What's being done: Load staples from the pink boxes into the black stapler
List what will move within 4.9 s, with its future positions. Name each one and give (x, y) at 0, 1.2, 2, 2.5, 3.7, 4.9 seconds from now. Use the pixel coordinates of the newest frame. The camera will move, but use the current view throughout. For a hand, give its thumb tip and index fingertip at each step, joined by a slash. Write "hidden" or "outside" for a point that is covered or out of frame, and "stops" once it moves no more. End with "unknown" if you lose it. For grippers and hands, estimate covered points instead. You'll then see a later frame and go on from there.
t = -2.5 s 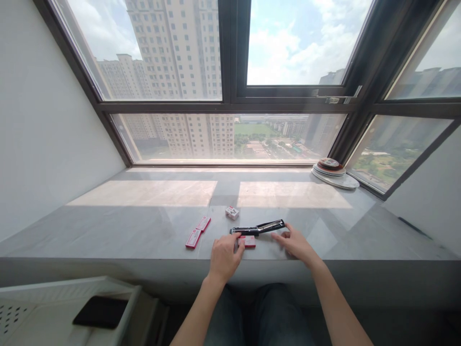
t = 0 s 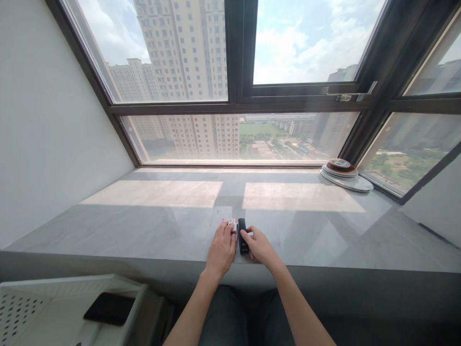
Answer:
black stapler: (243, 235) (204, 228) stops
small white patterned box: (232, 225) (196, 220) stops
right hand: (242, 230)/(244, 234) (264, 232)/(262, 222) (261, 237)/(264, 223) (262, 238)/(263, 223) unknown

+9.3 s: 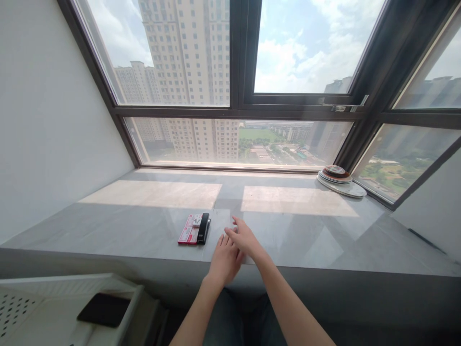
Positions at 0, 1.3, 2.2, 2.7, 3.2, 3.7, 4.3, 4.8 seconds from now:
black stapler: (204, 228) (254, 228) (255, 226) (255, 226) (255, 226) (255, 226) (252, 231) (251, 230)
pink staple box: (193, 236) (193, 236) (255, 242) (249, 242) (259, 242) (258, 244) stops
left hand: (243, 249)/(244, 233) (240, 246)/(239, 232) (249, 248)/(249, 235) (247, 248)/(246, 236) (246, 248)/(246, 236) (256, 253)/(254, 239) (240, 240)/(237, 233) (239, 240)/(236, 233)

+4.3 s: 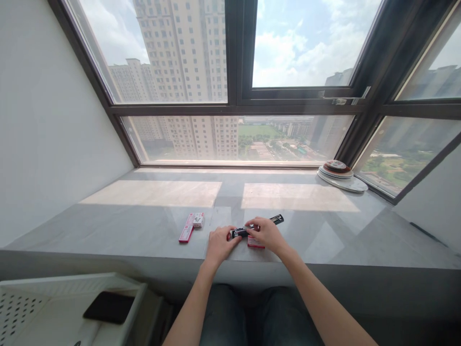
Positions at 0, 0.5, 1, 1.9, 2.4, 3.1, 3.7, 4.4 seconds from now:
black stapler: (252, 229) (251, 228) (255, 228) (267, 229) (267, 236) (257, 236) stops
pink staple box: (255, 242) (255, 242) (255, 242) (255, 242) (244, 241) (250, 245) stops
pink staple box: (186, 235) (186, 235) (186, 235) (186, 235) (186, 235) (196, 239) (250, 240) (249, 239)
pink staple box: (190, 221) (190, 221) (190, 221) (190, 221) (190, 221) (190, 221) (190, 221) (194, 237)
left hand: (240, 238)/(237, 231) (239, 238)/(236, 232) (240, 238)/(237, 232) (242, 241)/(252, 233) (241, 249)/(246, 229) (202, 244)/(195, 231) (255, 253)/(256, 230) (194, 245)/(194, 236)

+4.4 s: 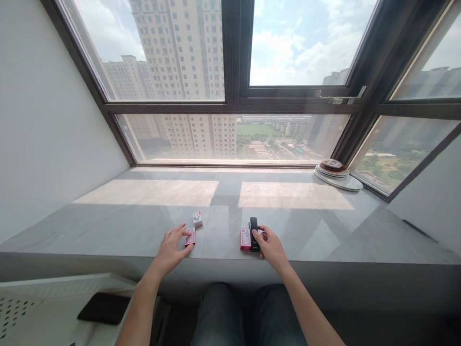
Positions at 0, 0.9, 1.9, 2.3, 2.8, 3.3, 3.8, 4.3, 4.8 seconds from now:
black stapler: (254, 234) (255, 231) (289, 224) (318, 220) stops
pink staple box: (190, 236) (246, 236) (283, 228) (313, 224) stops
small white patterned box: (198, 219) (197, 220) (276, 215) (305, 212) stops
left hand: (190, 244)/(190, 236) (198, 213)/(194, 214) (277, 215)/(272, 215) (310, 212)/(302, 209) (274, 218)/(271, 212) (231, 232)/(231, 220) (232, 232)/(231, 219) unknown
right hand: (256, 231)/(256, 229) (251, 244)/(257, 228) (287, 239)/(288, 233) (318, 234)/(316, 229) (313, 238)/(315, 230) (254, 230)/(256, 217) (255, 231)/(257, 218) unknown

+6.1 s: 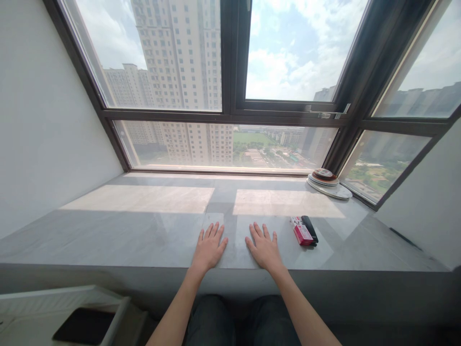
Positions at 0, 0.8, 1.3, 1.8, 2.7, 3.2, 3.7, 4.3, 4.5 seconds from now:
left hand: (226, 240)/(225, 227) (226, 240)/(225, 227) (226, 240)/(225, 227) (234, 238)/(230, 224) (236, 239)/(233, 225) stops

